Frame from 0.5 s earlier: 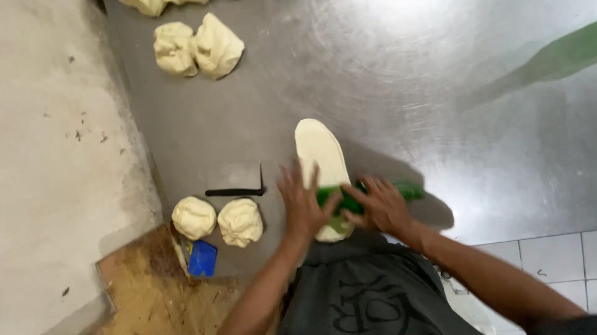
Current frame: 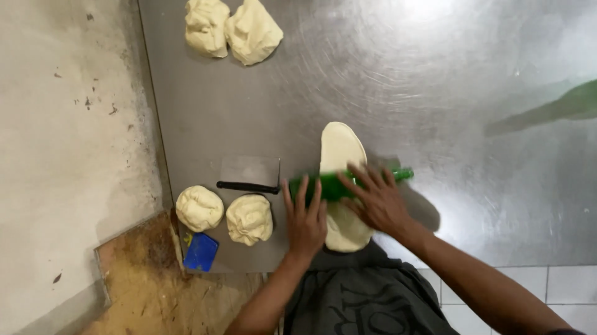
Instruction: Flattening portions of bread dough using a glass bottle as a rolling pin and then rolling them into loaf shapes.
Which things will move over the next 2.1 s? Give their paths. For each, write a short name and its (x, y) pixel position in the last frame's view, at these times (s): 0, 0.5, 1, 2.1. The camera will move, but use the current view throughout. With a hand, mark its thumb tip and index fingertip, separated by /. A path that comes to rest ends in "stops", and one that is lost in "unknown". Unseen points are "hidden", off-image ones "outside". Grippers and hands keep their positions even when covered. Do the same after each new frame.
green glass bottle: (343, 184) (343, 108) (318, 161) (333, 218)
lump of pale dough: (254, 33) (254, 33) (245, 27) (451, 212)
left hand: (326, 204)/(320, 183) (325, 130)/(319, 94) (326, 182)/(314, 163) (347, 246)/(334, 220)
right hand: (343, 210)/(340, 178) (327, 69)/(332, 73) (236, 63)/(218, 19) (432, 228)/(445, 214)

